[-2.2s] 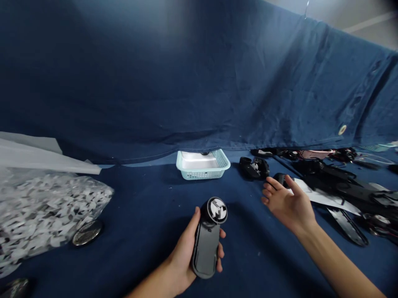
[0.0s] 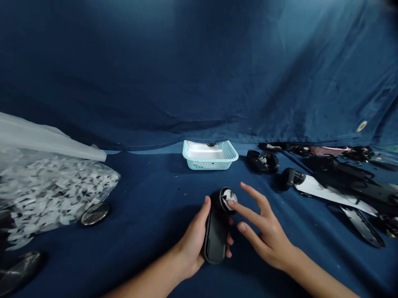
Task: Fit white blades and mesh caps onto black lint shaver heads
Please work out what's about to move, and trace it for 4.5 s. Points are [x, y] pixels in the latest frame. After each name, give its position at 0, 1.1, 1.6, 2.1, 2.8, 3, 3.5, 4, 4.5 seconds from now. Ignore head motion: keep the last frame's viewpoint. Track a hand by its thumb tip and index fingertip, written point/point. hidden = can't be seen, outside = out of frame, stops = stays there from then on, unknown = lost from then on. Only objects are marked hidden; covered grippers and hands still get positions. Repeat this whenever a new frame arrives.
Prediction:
right hand: [240, 222]/[231, 201] [251, 214]/[240, 203] [252, 227]/[237, 209] [252, 217]/[239, 200] [245, 219]/[235, 200] [244, 218]/[235, 198] [250, 218]/[239, 204] [243, 223]/[233, 202] [245, 215]/[236, 195]

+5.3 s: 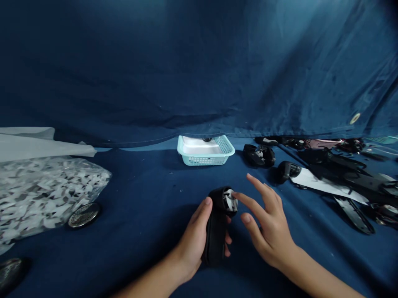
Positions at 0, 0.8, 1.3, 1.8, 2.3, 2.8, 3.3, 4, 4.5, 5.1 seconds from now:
black lint shaver body: [217, 228] [216, 227] [215, 225] [215, 229] [214, 226] [217, 228] [210, 222] [213, 228] stops
white shaver blade: [230, 200] [229, 198] [225, 197] [226, 200] [225, 196] [231, 201] [219, 194] [228, 201] [223, 197] [227, 199]
left hand: [209, 197]/[228, 211] [208, 197]/[227, 210] [203, 196]/[230, 220] [204, 197]/[230, 224] [203, 195]/[230, 222] [206, 196]/[230, 214] [200, 194]/[226, 211] [204, 196]/[230, 222] [203, 195]/[226, 212] [206, 197]/[230, 218]
right hand: [244, 215]/[234, 196] [243, 215]/[231, 197] [243, 221]/[229, 204] [244, 215]/[232, 200] [240, 224]/[228, 202] [242, 219]/[232, 194] [236, 219]/[229, 198] [240, 220]/[231, 198] [234, 234]/[224, 205] [237, 222]/[227, 195]

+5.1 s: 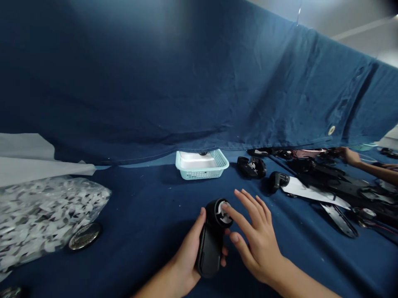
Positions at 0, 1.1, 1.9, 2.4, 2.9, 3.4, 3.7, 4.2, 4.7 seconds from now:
left hand: [205, 211]/[228, 230] [202, 208]/[223, 223] [200, 207]/[226, 229] [201, 208]/[225, 228] [202, 208]/[227, 228] [202, 209]/[228, 232] [202, 209]/[228, 230] [206, 210]/[230, 235] [205, 210]/[230, 235]
right hand: [234, 233]/[224, 208] [239, 236]/[226, 220] [250, 198]/[248, 194] [239, 230]/[229, 215] [239, 228]/[227, 214] [238, 226]/[229, 212] [235, 233]/[224, 219] [240, 224]/[228, 211] [243, 223]/[231, 215]

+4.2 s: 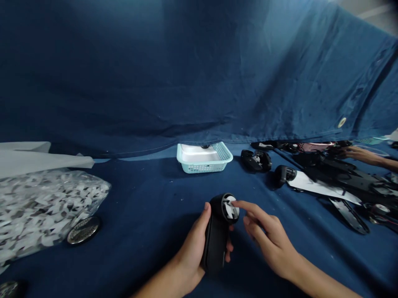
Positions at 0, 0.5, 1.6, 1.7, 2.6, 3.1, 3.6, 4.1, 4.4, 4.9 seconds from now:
right hand: [245, 220]/[233, 206] [248, 219]/[235, 210] [254, 228]/[251, 215] [252, 231]/[246, 203] [268, 229]/[250, 214] [279, 217]/[259, 221] [286, 221]/[265, 213] [274, 217]/[260, 228] [258, 228]/[243, 201] [256, 220]/[242, 207]

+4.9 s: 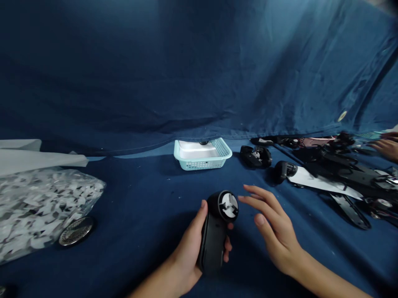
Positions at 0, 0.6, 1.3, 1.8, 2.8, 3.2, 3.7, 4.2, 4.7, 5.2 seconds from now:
white shaver blade: [229, 204] [229, 204] [228, 205] [229, 205] [231, 207] [229, 204] [225, 202] [217, 199] [220, 203] [220, 202]
left hand: [204, 202]/[234, 228] [204, 202]/[234, 229] [205, 202]/[235, 229] [205, 202]/[234, 230] [205, 203]/[235, 231] [205, 202]/[234, 230] [203, 201]/[231, 228] [197, 201]/[227, 222] stops
right hand: [255, 218]/[241, 205] [274, 218]/[261, 235] [252, 220]/[238, 200] [262, 219]/[247, 216] [286, 239]/[264, 222] [270, 219]/[257, 226] [271, 215]/[260, 232] [251, 189]/[248, 189] [232, 211]/[220, 193] [231, 214]/[221, 198]

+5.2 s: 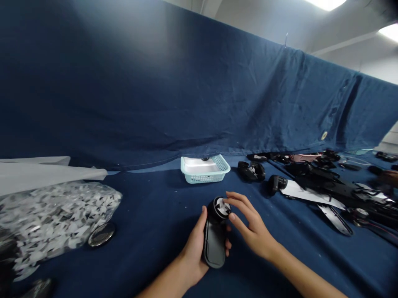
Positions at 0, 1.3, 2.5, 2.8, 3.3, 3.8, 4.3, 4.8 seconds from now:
right hand: [231, 215]/[223, 203] [234, 219]/[225, 209] [239, 218]/[228, 213] [237, 217]/[228, 206] [239, 214]/[231, 209] [237, 217]/[229, 205] [237, 220]/[228, 209] [239, 220]/[229, 212]

